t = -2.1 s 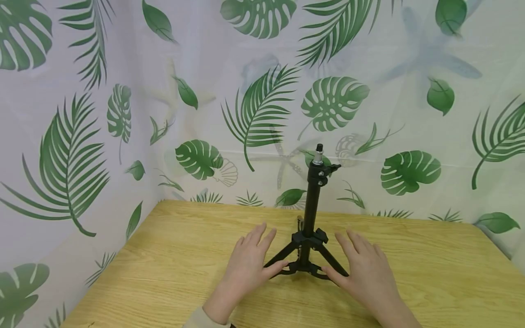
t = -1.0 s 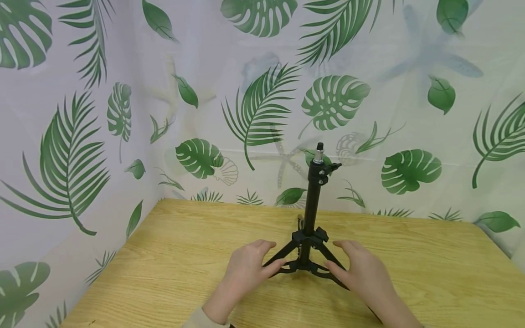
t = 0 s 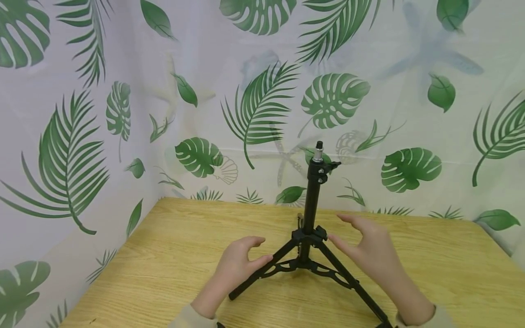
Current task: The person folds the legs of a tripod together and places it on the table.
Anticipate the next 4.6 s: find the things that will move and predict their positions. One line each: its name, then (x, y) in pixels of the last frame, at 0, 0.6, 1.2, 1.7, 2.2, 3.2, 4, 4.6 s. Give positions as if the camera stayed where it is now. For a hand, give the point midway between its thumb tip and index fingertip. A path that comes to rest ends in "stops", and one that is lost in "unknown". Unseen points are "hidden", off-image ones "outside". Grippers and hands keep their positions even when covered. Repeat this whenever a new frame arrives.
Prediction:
left hand: (277, 241) (272, 248) (272, 263) (271, 268) (271, 267) (275, 264) stops
right hand: (335, 220) (343, 188) (333, 161) (320, 154) (317, 161) (317, 170) stops

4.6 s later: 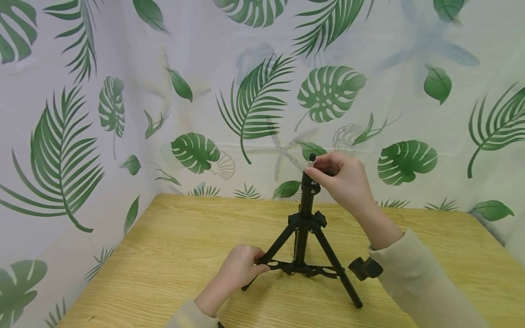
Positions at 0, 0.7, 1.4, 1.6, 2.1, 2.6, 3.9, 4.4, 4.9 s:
left hand: (277, 257) (279, 254) (284, 250) (284, 249) (287, 246) (290, 244) (295, 241) stops

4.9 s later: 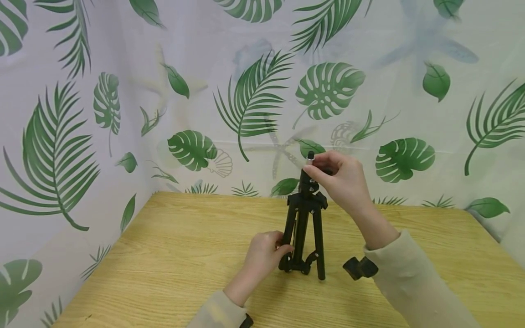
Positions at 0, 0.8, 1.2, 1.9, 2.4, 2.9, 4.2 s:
right hand: (311, 165) (312, 166) (312, 165) (315, 166) (323, 193) (324, 217) (318, 244)

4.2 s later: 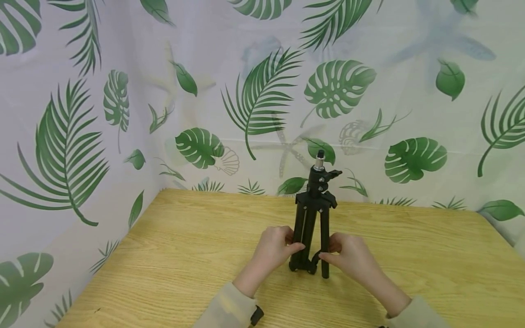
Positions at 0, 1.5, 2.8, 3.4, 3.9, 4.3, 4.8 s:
right hand: (325, 245) (322, 241) (320, 240) (319, 240) (319, 239) (319, 239) (329, 231)

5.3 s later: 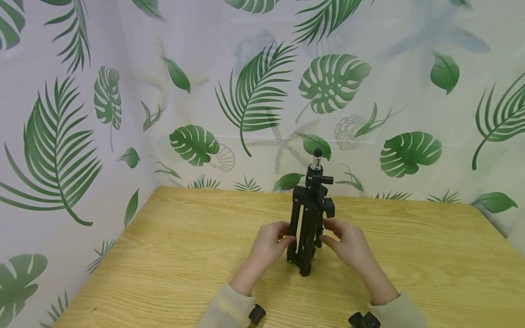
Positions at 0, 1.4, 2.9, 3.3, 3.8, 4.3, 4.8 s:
right hand: (325, 223) (326, 229) (323, 237) (322, 237) (320, 236) stops

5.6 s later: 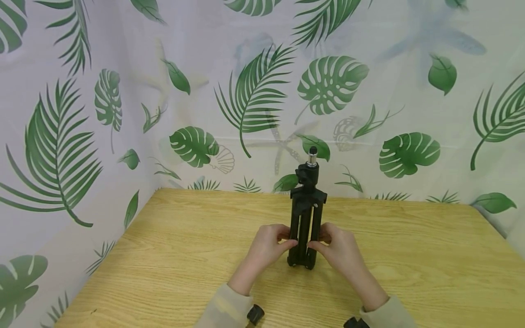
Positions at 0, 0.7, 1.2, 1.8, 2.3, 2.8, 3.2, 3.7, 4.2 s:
left hand: (302, 231) (302, 231) (302, 231) (302, 231) (301, 231) (302, 226) (297, 181) (317, 154) (318, 155)
right hand: (315, 233) (315, 233) (315, 233) (317, 246) (313, 250) stops

